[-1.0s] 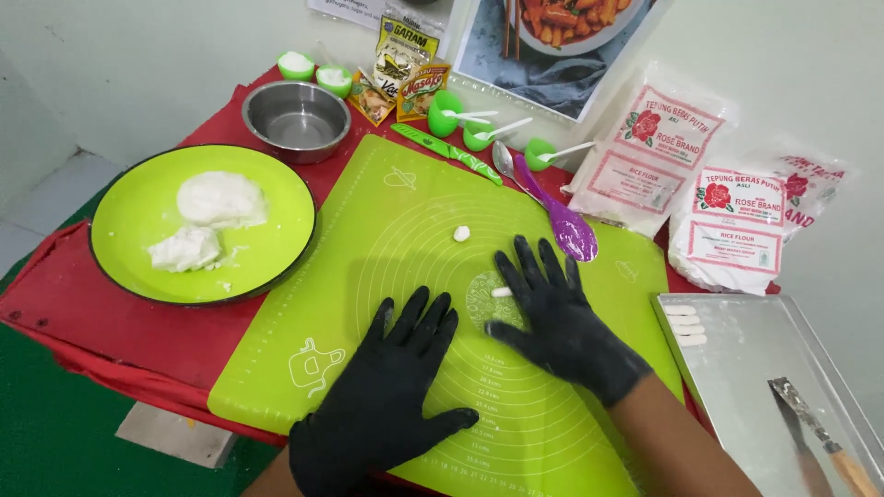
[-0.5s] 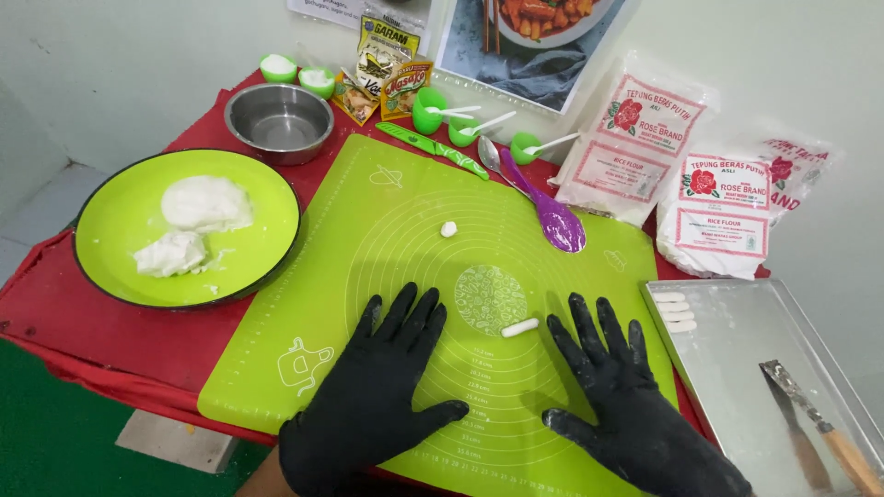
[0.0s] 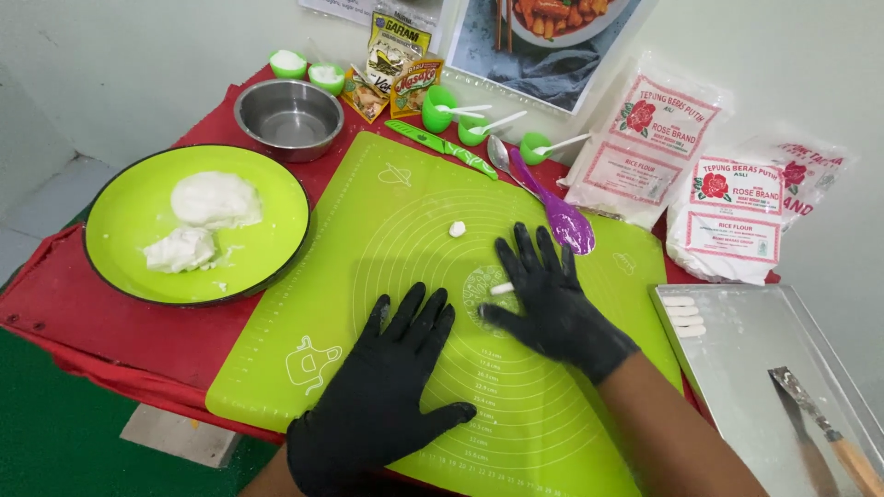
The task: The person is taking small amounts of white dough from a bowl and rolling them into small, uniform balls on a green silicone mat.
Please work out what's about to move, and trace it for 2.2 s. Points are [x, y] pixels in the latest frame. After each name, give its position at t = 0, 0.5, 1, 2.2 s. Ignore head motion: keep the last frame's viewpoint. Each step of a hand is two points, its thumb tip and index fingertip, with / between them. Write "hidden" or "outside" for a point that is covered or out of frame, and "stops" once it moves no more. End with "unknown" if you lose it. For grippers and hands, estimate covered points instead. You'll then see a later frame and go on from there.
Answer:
small white dough log: [506, 287] [508, 292] [528, 333] [527, 333]
right hand: [482, 311]/[498, 241] [497, 339]/[511, 263] [540, 414]/[550, 324] [545, 398]/[551, 315]

